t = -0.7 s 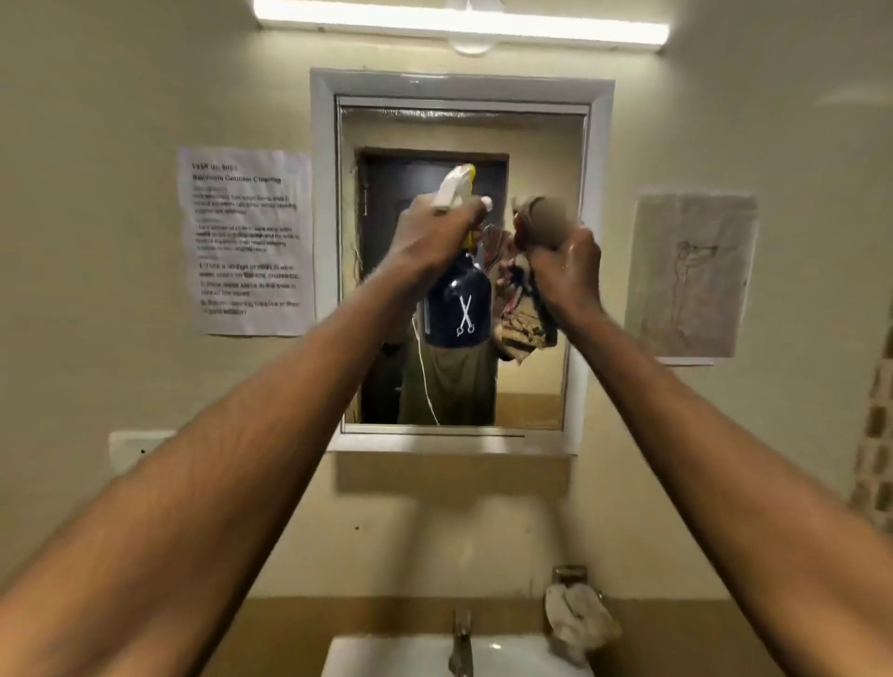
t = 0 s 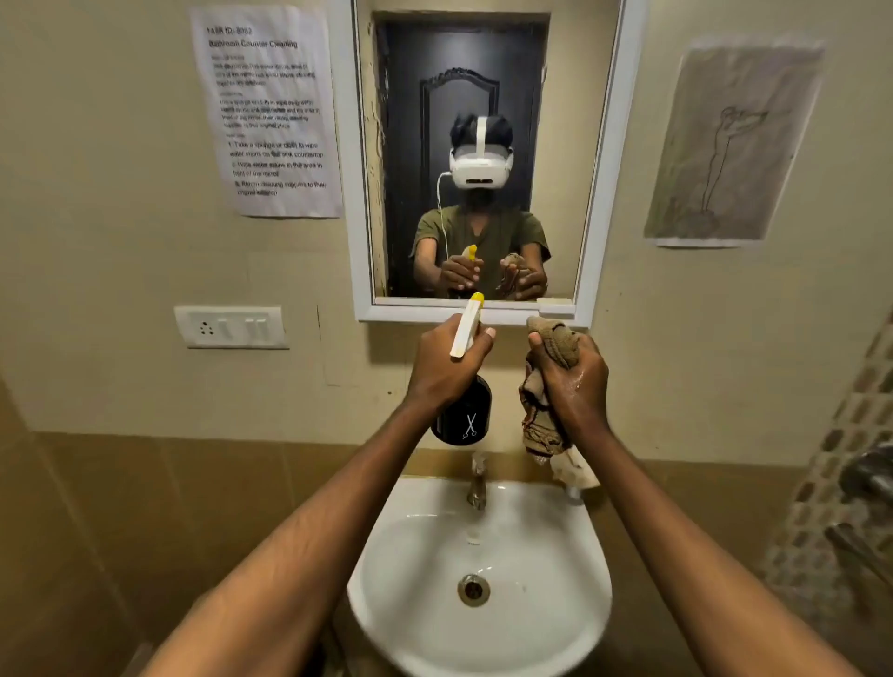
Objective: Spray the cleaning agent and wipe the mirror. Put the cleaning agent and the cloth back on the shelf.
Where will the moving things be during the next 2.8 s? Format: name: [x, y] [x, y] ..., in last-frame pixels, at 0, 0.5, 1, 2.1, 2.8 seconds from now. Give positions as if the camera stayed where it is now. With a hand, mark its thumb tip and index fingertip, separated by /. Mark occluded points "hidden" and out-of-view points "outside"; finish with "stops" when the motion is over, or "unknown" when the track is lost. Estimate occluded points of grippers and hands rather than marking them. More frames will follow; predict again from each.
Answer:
dark spray bottle with white trigger head: [462, 382] [449, 427] [255, 471] [200, 645] [196, 645]
brown patterned cloth: [547, 384] [532, 426] [316, 468] [231, 621] [236, 645]
left hand: [489, 330]/[481, 339] [472, 381]/[466, 386] [265, 426]/[269, 419] [212, 629]/[207, 610] [212, 631]/[198, 623]
right hand: [533, 337]/[541, 338] [518, 380]/[528, 386] [302, 426]/[310, 430] [216, 607]/[234, 610] [230, 646]/[242, 615]

